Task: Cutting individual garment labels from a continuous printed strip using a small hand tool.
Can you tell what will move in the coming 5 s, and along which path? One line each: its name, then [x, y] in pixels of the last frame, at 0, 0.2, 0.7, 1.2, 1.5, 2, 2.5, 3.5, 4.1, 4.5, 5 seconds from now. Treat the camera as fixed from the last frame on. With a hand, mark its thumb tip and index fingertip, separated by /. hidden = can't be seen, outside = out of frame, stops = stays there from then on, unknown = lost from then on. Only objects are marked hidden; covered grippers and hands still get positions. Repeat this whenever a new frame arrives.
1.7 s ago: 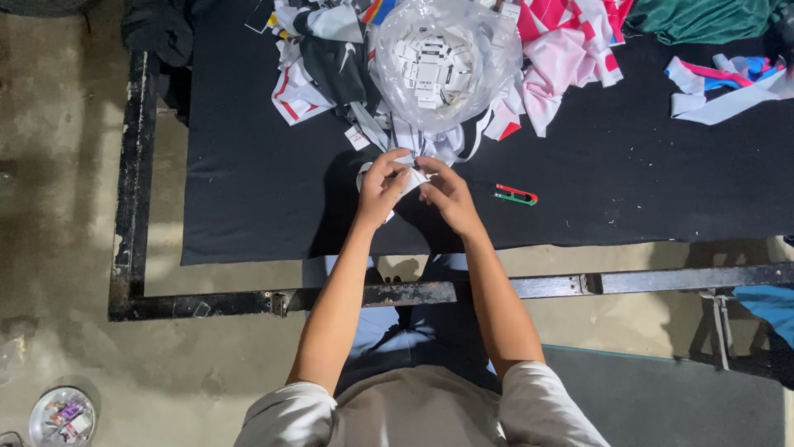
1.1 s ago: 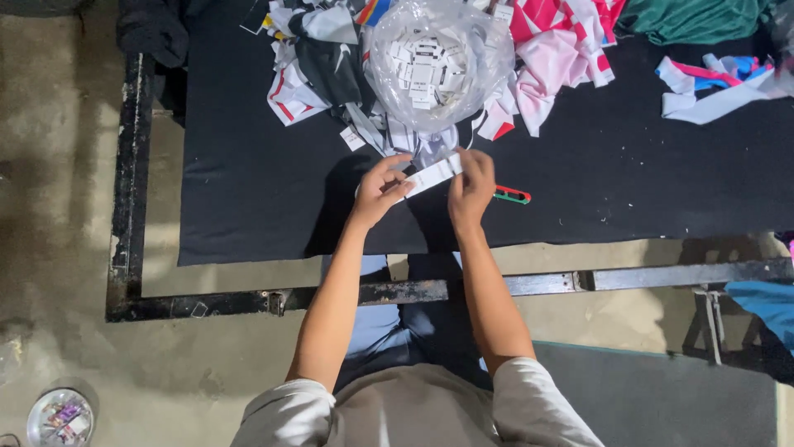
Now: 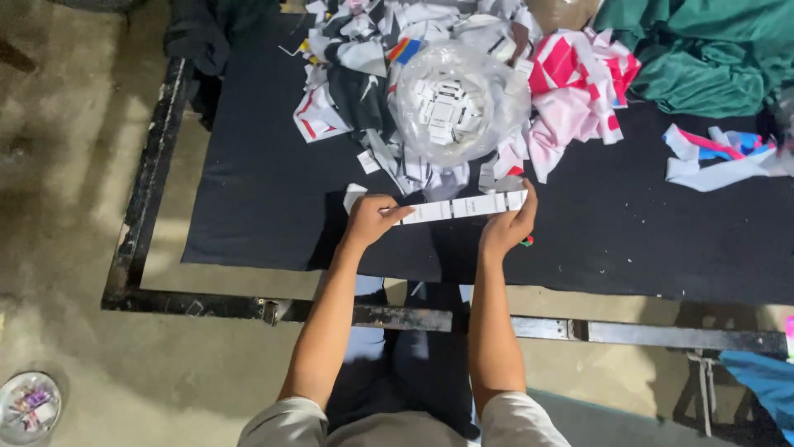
white printed label strip: [457, 207] [459, 209] [452, 190] [446, 189] [443, 190] [423, 211] [419, 216] [426, 185] stops
red and green thread snips: [527, 240] [517, 237] [493, 232] [470, 227] [412, 207] [449, 190] [439, 197] [428, 213] stops
left hand: [412, 204]/[392, 217] [402, 209]/[384, 219] [387, 199]/[385, 200] [396, 197]/[397, 193] [403, 210]/[403, 182] [405, 220]/[409, 194] [410, 224]/[417, 200] [398, 200]/[398, 179] [403, 204]/[403, 186] [413, 211]/[414, 192] [414, 215]/[416, 194]
right hand: [528, 205]/[526, 181] [545, 204]/[551, 184] [509, 208]/[540, 181] [475, 232]/[476, 226] [407, 209]/[410, 211] [450, 197]/[452, 197] [437, 202]/[438, 202] [441, 201]/[445, 209] [438, 200]/[433, 215] [434, 202]/[435, 230] [430, 205]/[433, 232]

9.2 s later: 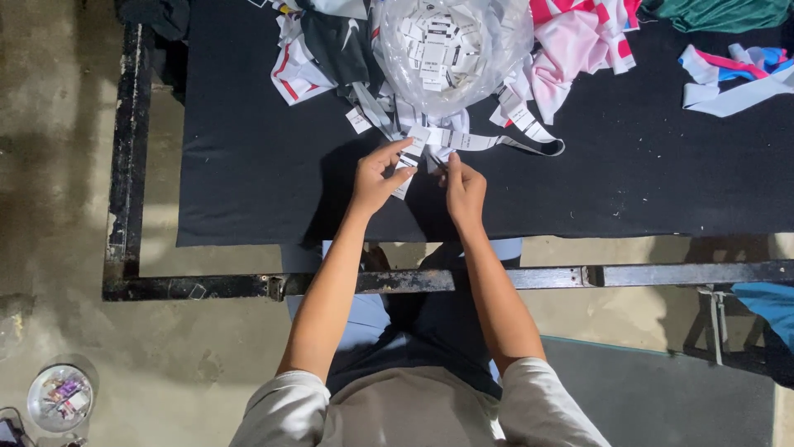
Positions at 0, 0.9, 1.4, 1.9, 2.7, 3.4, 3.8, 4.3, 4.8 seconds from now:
white printed label strip: [432, 140] [431, 155] [433, 150] [431, 147] [430, 161] [426, 150] [428, 141] [423, 165] [426, 156]
red and green thread snips: [440, 165] [462, 161] [475, 162] [475, 161] [482, 133] [464, 32] [448, 167] [436, 183] [474, 173]
left hand: [415, 167]/[413, 138] [421, 176]/[417, 146] [418, 168]/[419, 153] [416, 163]/[413, 146] [417, 164]/[414, 162] [414, 164]/[413, 166] [399, 153]/[402, 148] [412, 162]/[412, 159] [388, 149]/[385, 150]
right hand: [452, 153]/[437, 180] [445, 158]/[449, 164] [452, 154]/[456, 164] [452, 156]/[455, 164] [467, 126]/[468, 130] [460, 40]/[466, 48] [438, 168]/[450, 136] [412, 184]/[421, 146] [451, 165]/[458, 136]

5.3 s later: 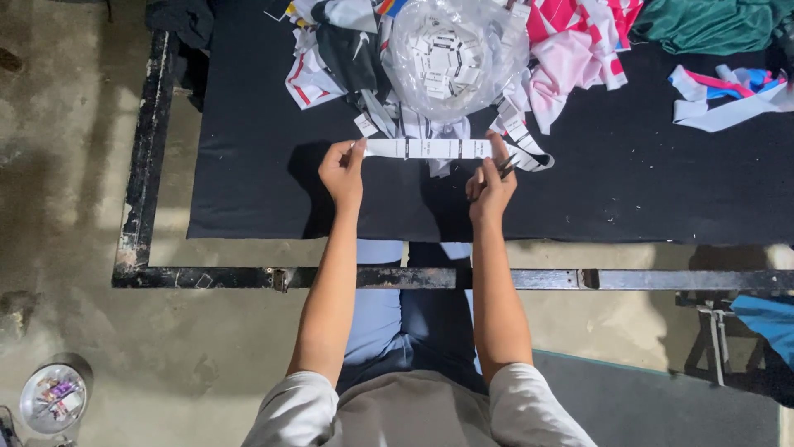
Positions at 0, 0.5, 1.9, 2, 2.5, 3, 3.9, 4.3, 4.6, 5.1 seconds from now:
white printed label strip: [431, 149] [434, 150] [432, 150] [433, 151] [436, 149] [439, 148] [424, 145] [433, 165] [441, 162] [454, 151]
red and green thread snips: [506, 168] [514, 171] [513, 169] [514, 170] [517, 172] [527, 174] [504, 165] [458, 174] [496, 171] [523, 172]
left hand: [362, 140]/[359, 145] [361, 139]/[357, 145] [358, 138]/[359, 140] [359, 139]/[360, 139] [362, 139]/[356, 128] [366, 141]/[362, 128] [362, 141]/[331, 120] [425, 185]/[426, 148] [415, 165]/[412, 167] [399, 170]/[390, 148]
right hand: [487, 156]/[495, 135] [498, 155]/[509, 139] [494, 156]/[506, 139] [494, 158]/[505, 141] [497, 159]/[508, 143] [502, 162]/[515, 143] [474, 159]/[478, 145] [436, 179]/[434, 147] [468, 164]/[478, 136] [495, 163]/[518, 140]

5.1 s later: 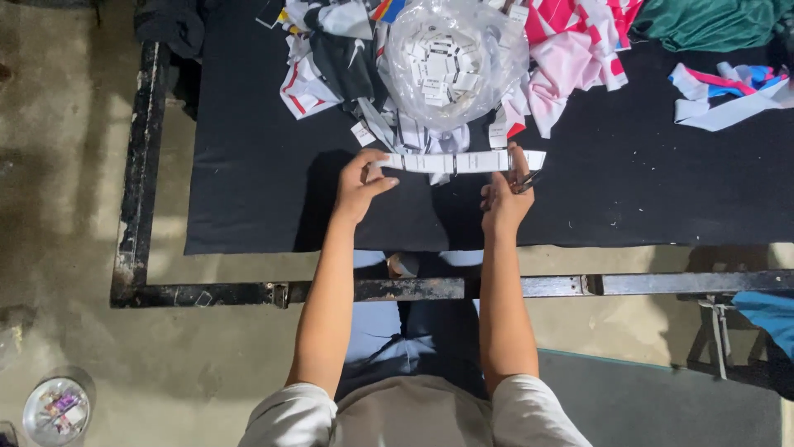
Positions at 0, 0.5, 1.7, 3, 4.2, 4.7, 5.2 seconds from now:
white printed label strip: [453, 163] [414, 168] [422, 173] [420, 167] [422, 184] [423, 190] [434, 185]
red and green thread snips: [524, 183] [515, 183] [490, 191] [467, 189] [438, 202] [430, 197] [478, 184]
left hand: [398, 183]/[388, 161] [359, 154]/[360, 169] [377, 157]/[383, 164] [361, 166]/[362, 169] [408, 189]/[420, 182] [418, 197]/[416, 182] [425, 201]/[425, 184]
right hand: [494, 174]/[518, 150] [491, 182]/[494, 169] [494, 173]/[493, 165] [463, 198]/[475, 149] [437, 204]/[439, 156] [424, 204]/[412, 167] [449, 184]/[451, 152]

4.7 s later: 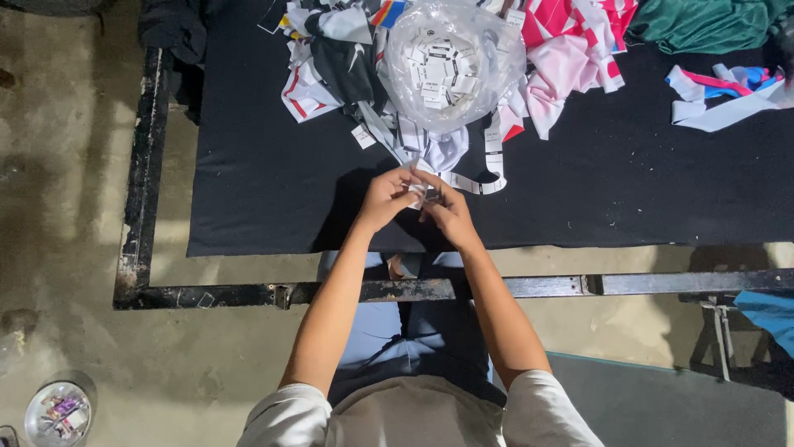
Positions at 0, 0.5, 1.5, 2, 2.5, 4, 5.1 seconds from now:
white printed label strip: [424, 190] [435, 184] [432, 188] [420, 174] [422, 183] stops
red and green thread snips: [432, 196] [480, 183] [473, 183] [449, 185] [435, 180] [426, 187] [426, 187]
left hand: [420, 197]/[417, 182] [427, 201]/[427, 183] [429, 201]/[435, 187] [411, 179]/[409, 161] [415, 181]/[413, 162] [423, 193]/[430, 174] [424, 194]/[432, 173]
right hand: [426, 204]/[414, 167] [450, 183]/[453, 152] [449, 181]/[451, 159] [447, 197]/[451, 166] [437, 184]/[430, 170] [436, 181]/[436, 192] [433, 181]/[436, 189]

